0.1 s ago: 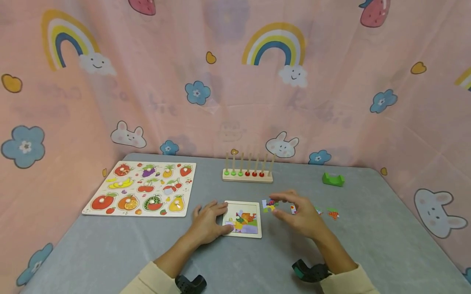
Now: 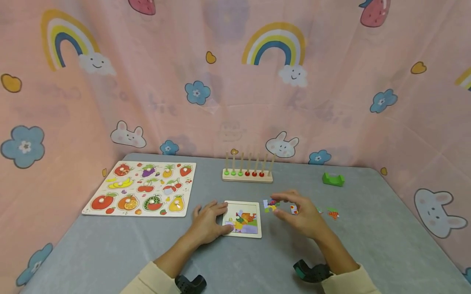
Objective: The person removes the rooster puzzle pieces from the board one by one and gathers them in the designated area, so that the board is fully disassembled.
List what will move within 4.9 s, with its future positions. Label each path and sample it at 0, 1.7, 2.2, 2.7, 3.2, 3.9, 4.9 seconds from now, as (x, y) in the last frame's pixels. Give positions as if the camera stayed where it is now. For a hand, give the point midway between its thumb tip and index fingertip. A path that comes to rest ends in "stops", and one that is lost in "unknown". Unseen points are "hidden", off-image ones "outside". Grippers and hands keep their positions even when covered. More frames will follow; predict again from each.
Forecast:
purple, white and yellow puzzle piece: (270, 206) (303, 214) (300, 222) (301, 224) stops
right hand: (278, 203) (311, 212) (307, 218) (306, 222) (307, 213) (289, 202) (257, 194)

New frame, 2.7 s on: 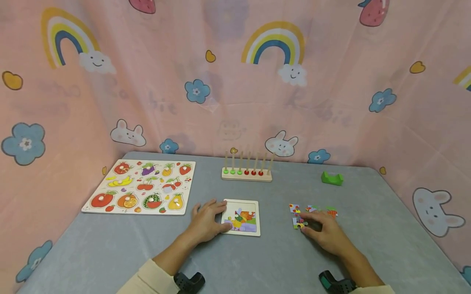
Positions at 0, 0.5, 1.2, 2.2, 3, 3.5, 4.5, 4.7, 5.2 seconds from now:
right hand: (305, 221) (306, 211) (288, 200) (256, 193) (245, 208) (246, 213) (246, 210) (247, 209) (254, 209)

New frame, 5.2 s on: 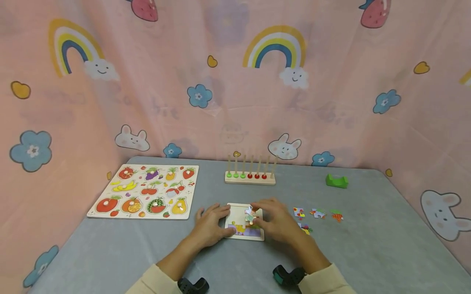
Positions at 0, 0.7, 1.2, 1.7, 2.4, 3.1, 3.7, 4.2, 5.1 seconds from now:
green multicolored puzzle piece: (249, 215) (267, 215) (279, 217) (293, 216) (313, 215) (321, 222) (322, 229) stops
right hand: (258, 212) (275, 213) (285, 214) (299, 212) (321, 212) (329, 217) (328, 225) (331, 218) (309, 204)

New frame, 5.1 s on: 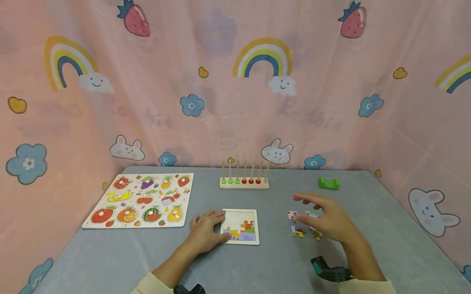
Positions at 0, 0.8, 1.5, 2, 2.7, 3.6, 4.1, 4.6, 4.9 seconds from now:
right hand: (300, 205) (268, 205) (256, 207) (251, 216) (249, 224) (253, 224) stops

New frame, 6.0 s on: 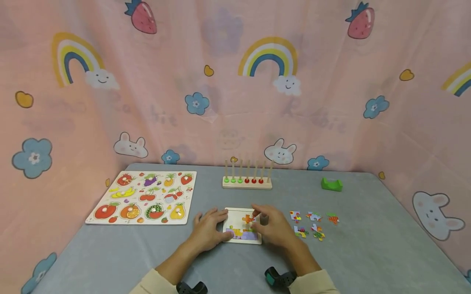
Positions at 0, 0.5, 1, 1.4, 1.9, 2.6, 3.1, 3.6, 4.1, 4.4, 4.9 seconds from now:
orange puzzle piece: (248, 220) (259, 218) (270, 219) (280, 223) (295, 222) (312, 228) (326, 228) (337, 228) (337, 233) stops
right hand: (258, 214) (269, 211) (279, 212) (290, 215) (302, 217) (320, 221) (336, 220) (345, 222) stops

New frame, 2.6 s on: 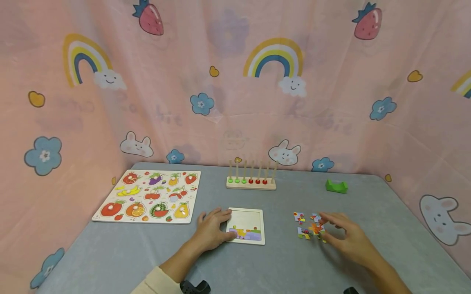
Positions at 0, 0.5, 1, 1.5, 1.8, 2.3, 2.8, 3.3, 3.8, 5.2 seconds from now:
orange puzzle piece: (316, 229) (330, 230) (341, 230) (341, 235) stops
right hand: (324, 222) (340, 223) (350, 224) (350, 228) (349, 228) (351, 225) (343, 215) (337, 213) (320, 210) (269, 204)

